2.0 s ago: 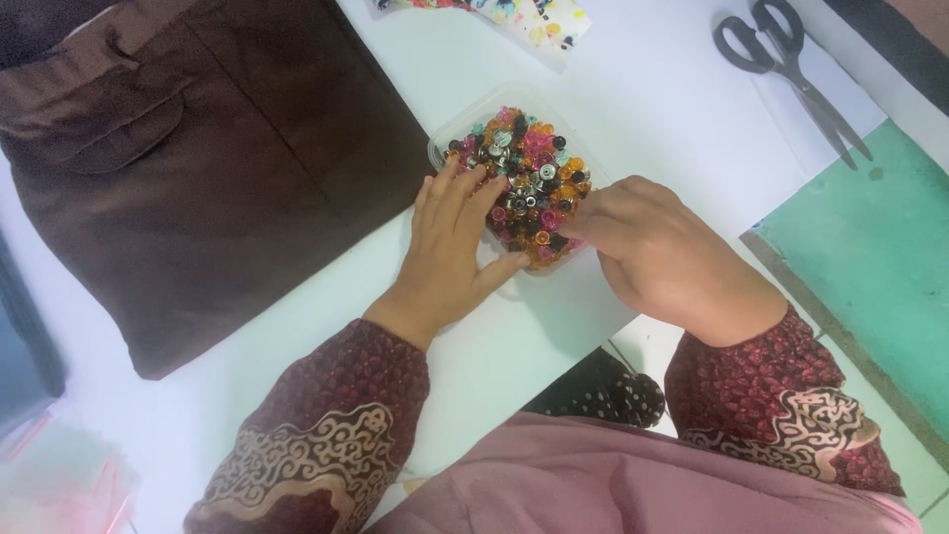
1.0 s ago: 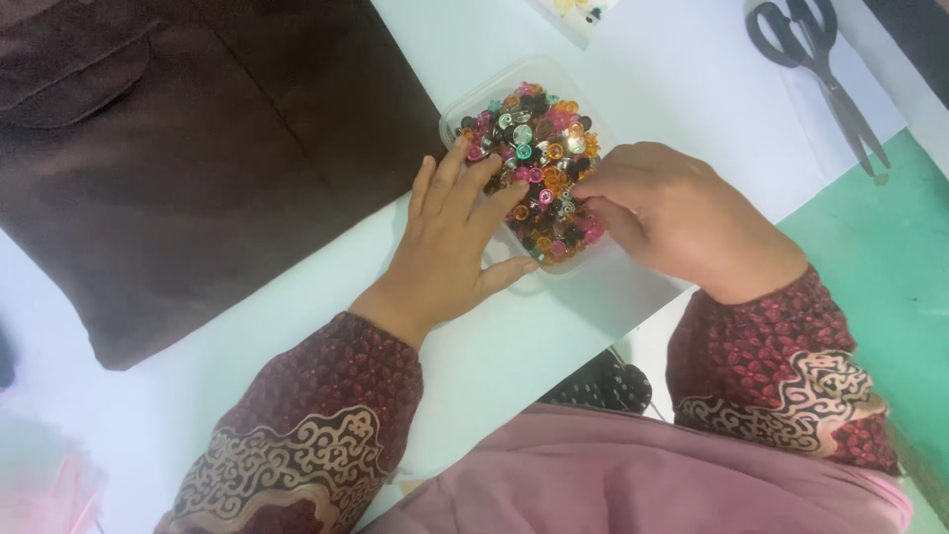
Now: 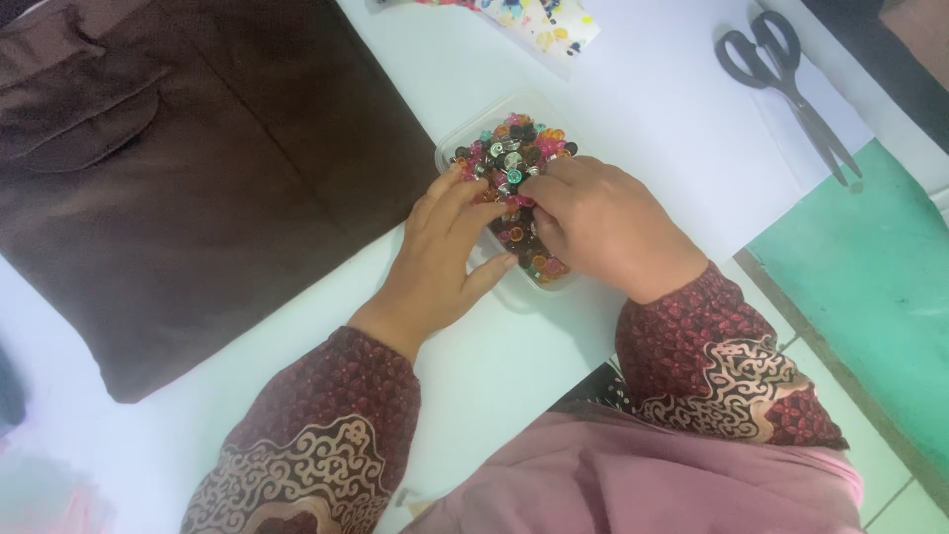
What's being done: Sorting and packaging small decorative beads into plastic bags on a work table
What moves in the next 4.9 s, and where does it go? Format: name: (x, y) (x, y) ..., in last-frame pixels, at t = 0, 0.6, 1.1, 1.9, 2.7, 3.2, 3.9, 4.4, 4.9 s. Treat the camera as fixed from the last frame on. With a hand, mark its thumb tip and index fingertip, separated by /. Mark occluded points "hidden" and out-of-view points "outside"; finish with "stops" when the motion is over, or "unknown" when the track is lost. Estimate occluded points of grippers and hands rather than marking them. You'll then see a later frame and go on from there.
small pink bead: hidden (534, 228) hidden hidden hidden hidden (361, 391) stops
small pink bead: hidden hidden hidden hidden hidden hidden (446, 290) (335, 377) (337, 374)
small pink bead: hidden hidden hidden hidden hidden hidden (555, 261) (370, 365) (353, 378)
left hand: (513, 254)/(500, 208) (512, 258)/(505, 218) (301, 403)/(301, 379) (386, 406)/(389, 389) (523, 284)/(512, 261) (521, 218)/(510, 214) (451, 295)/(447, 289) (337, 382)/(326, 383) (346, 392)/(337, 376)
right hand: (538, 208)/(537, 202) (524, 233)/(524, 217) (378, 403)/(386, 403) (640, 241)/(595, 243) (614, 199)/(605, 207) (585, 237)/(587, 229) (551, 270)/(562, 271) (362, 374)/(369, 369) (419, 364)/(413, 349)

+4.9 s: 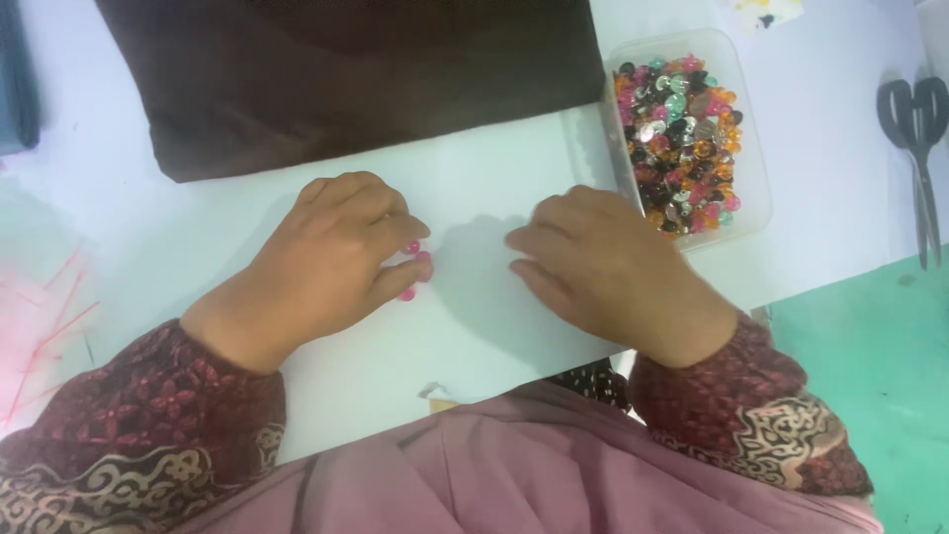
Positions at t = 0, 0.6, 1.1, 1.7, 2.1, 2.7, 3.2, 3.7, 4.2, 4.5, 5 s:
small pink bead: hidden hidden hidden hidden (621, 117) (388, 258) (392, 268) (396, 278) hidden hidden hidden
left hand: (426, 265)/(416, 246) (619, 162)/(609, 149) (618, 104)/(621, 102) (622, 128)/(645, 131) (616, 124)/(630, 130) (378, 244)/(373, 258) (388, 245)/(382, 257) (398, 268)/(402, 261) (654, 130)/(633, 135) (627, 88)/(615, 90) (601, 83)/(605, 91)
right hand: (518, 265)/(516, 248) (665, 159)/(669, 132) (674, 156)/(669, 149) (689, 157)/(691, 154) (651, 158)/(662, 154) (419, 227)/(419, 223) (412, 236)/(405, 235) (454, 258)/(459, 254) (662, 118)/(661, 96) (654, 115)/(659, 102) (677, 101)/(677, 97)

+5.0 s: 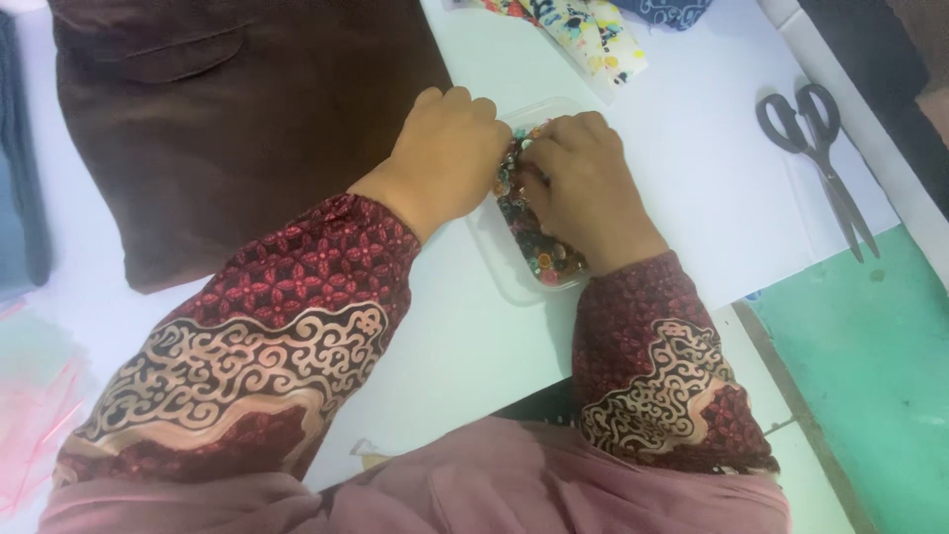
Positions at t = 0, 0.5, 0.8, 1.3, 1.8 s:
small pink bead: hidden (286, 284) (275, 314) (283, 319) (290, 325)
small pink bead: hidden (316, 278) (299, 300) (304, 308) (303, 317)
left hand: (477, 162)/(479, 168) (286, 288)/(286, 288) (274, 310)/(272, 317) (282, 321)/(292, 324) (282, 322)/(293, 327)
right hand: (527, 168)/(524, 165) (323, 285)/(321, 282) (311, 306)/(300, 304) (330, 294)/(310, 299) (328, 295)/(312, 305)

